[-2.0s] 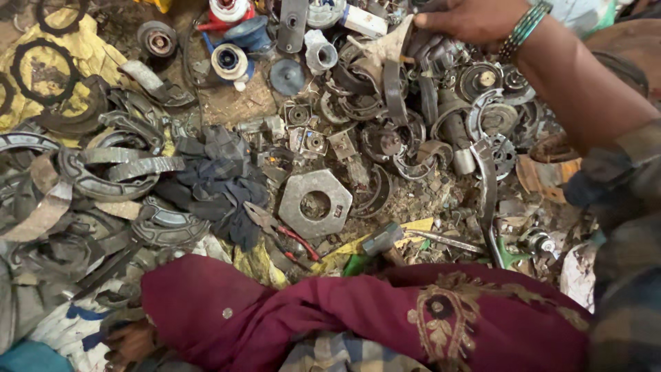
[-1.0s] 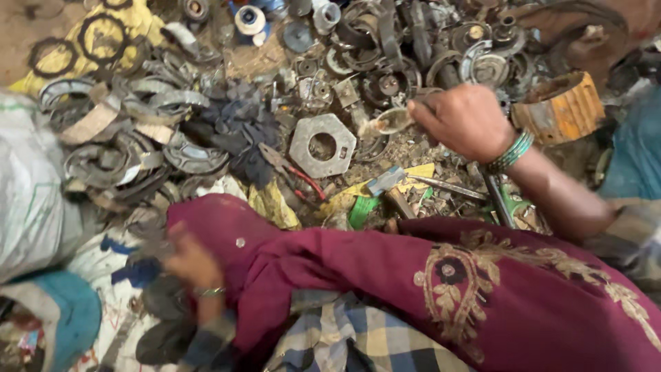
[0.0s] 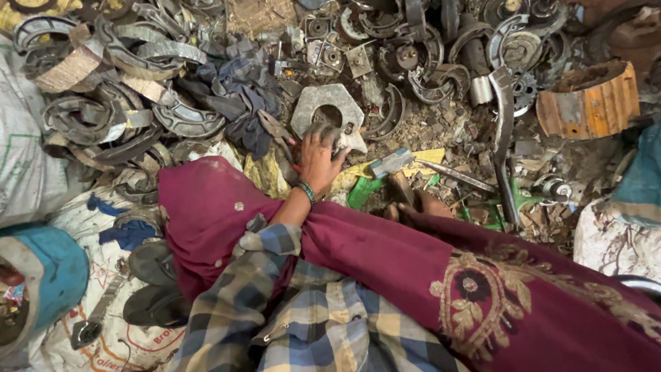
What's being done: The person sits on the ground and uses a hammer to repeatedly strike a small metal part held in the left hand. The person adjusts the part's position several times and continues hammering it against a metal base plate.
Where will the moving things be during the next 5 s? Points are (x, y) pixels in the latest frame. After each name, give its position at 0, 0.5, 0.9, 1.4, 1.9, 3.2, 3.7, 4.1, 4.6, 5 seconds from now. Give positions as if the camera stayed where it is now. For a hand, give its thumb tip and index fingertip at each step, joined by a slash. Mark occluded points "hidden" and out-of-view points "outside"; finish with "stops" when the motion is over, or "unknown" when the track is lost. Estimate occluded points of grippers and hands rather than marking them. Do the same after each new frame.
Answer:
small whitish cast metal part: (346, 139) (347, 133) (357, 137) (352, 131) (351, 126) (359, 126) (356, 126) (354, 125) (350, 124) (348, 124)
hammer with blue steel head and wooden handle: (397, 174) (397, 174) (397, 174) (397, 174) (400, 156) (408, 128) (393, 136) (397, 143) (393, 155) (393, 157)
left hand: (350, 146)/(339, 124) (345, 140)/(336, 122) (363, 147)/(356, 117) (354, 136)/(348, 122) (350, 132)/(351, 114) (356, 139)/(356, 130) (352, 137)/(355, 124) (348, 131)/(345, 119) (340, 137)/(344, 123) (341, 139)/(342, 116)
right hand: (403, 205)/(414, 193) (404, 208)/(394, 195) (398, 202)/(393, 188) (397, 202)/(393, 187) (408, 186)/(418, 161) (419, 152)/(438, 123) (407, 167)/(424, 135) (405, 177)/(421, 153) (407, 191)/(416, 165) (402, 191)/(414, 166)

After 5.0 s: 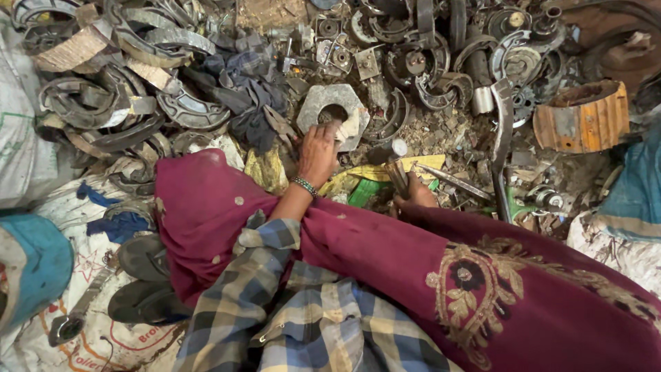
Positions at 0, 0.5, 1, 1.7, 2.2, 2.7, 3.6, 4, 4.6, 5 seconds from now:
small whitish cast metal part: (347, 127) (347, 134) (353, 134) (342, 131) (350, 136) (349, 133) (341, 136) (371, 158) (376, 179) (305, 132)
left hand: (339, 141)/(342, 119) (353, 143)/(348, 121) (346, 139)/(344, 133) (333, 135)/(330, 130) (347, 143)/(344, 127) (342, 143)/(353, 124) (341, 149)/(344, 122) (373, 168)/(364, 156) (378, 191)/(380, 176) (299, 125)/(302, 124)
right hand: (396, 197)/(409, 173) (396, 196)/(409, 173) (395, 194)/(409, 171) (384, 185)/(399, 159) (400, 192)/(414, 168) (399, 191)/(414, 152) (410, 208)/(414, 199) (406, 161)/(399, 158) (375, 177)/(365, 179) (364, 135)/(368, 120)

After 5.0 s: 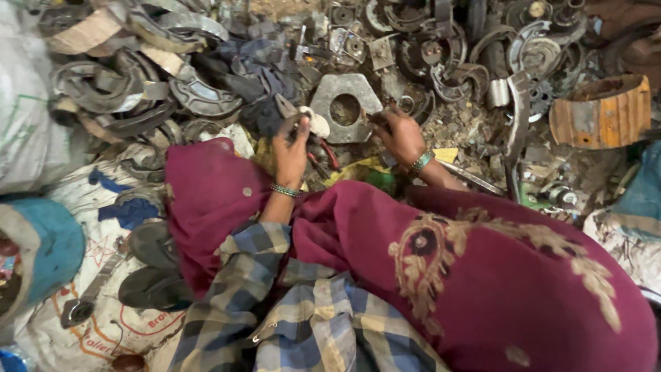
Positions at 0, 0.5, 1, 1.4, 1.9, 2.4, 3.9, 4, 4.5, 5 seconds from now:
small whitish cast metal part: (314, 123) (312, 116) (315, 112) (344, 132) hidden hidden hidden hidden hidden hidden
small dark elongated scrap piece: hidden hidden hidden hidden hidden hidden (496, 1) (480, 2) (519, 14) (572, 32)
left hand: (308, 116)/(311, 115) (294, 102)/(304, 106) (308, 101)/(317, 103) (336, 131)/(333, 124) (325, 130)/(329, 127) (317, 119)/(317, 112) (349, 131)/(352, 116) (349, 133)/(352, 118) (353, 133)/(356, 118) (361, 130)/(364, 108)
right hand: (373, 128)/(377, 113) (367, 113)/(366, 102) unknown

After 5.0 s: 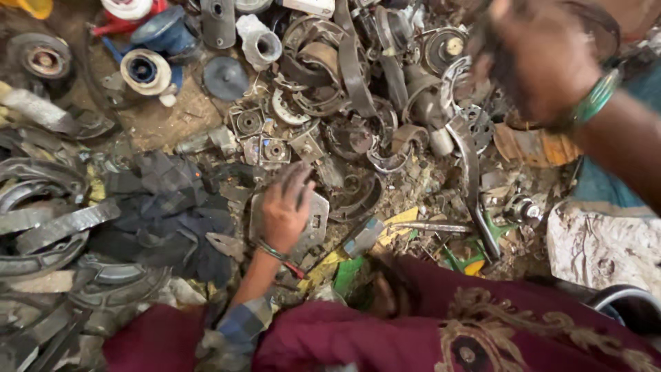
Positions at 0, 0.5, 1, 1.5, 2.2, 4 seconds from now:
small dark elongated scrap piece: (494, 50) (378, 236) (328, 235) hidden hidden hidden
left hand: (311, 188)/(306, 170) (377, 251)/(383, 226) (334, 244)/(336, 235) unknown
right hand: (498, 19)/(483, 33) (400, 249)/(395, 228) (421, 234)/(413, 206) (436, 229)/(426, 201) (437, 104)/(437, 79) (496, 7)/outside

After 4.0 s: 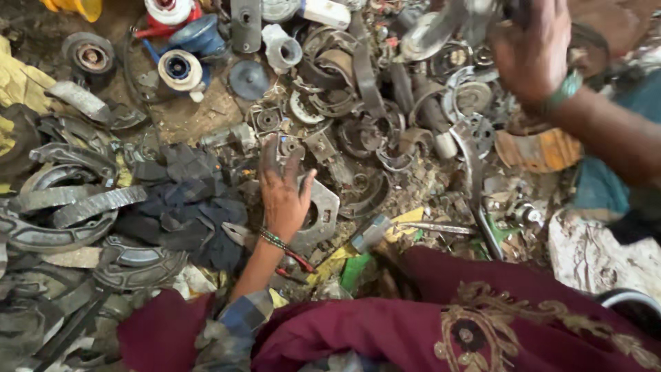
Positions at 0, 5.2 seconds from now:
silver lock cylinder housing: (432, 33) (243, 87)
left hand: (314, 172)/(297, 145) (272, 184)/(269, 162)

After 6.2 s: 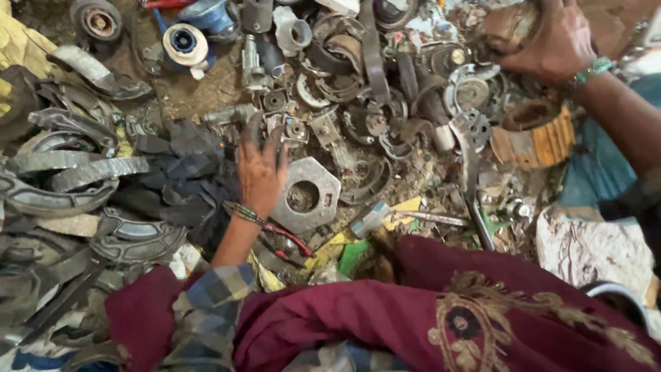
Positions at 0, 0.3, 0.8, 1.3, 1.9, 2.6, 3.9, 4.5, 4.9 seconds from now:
hammer with blue steel head and wooden handle: (378, 228) (378, 228) (378, 228) (370, 205) (365, 191) (440, 129) (556, 115) (550, 88) (387, 115)
rusty round motor part: (465, 83) (469, 123) (398, 158) (309, 157) (315, 166) (318, 156) (322, 151) (321, 149) (316, 150)
left hand: (286, 147)/(281, 121) (273, 137)/(268, 113) (220, 191)/(205, 177) (283, 182)/(263, 156) (335, 183)/(286, 147) (337, 172)/(297, 131) (342, 168)/(298, 127) (339, 170)/(297, 127) (337, 167)/(295, 127)

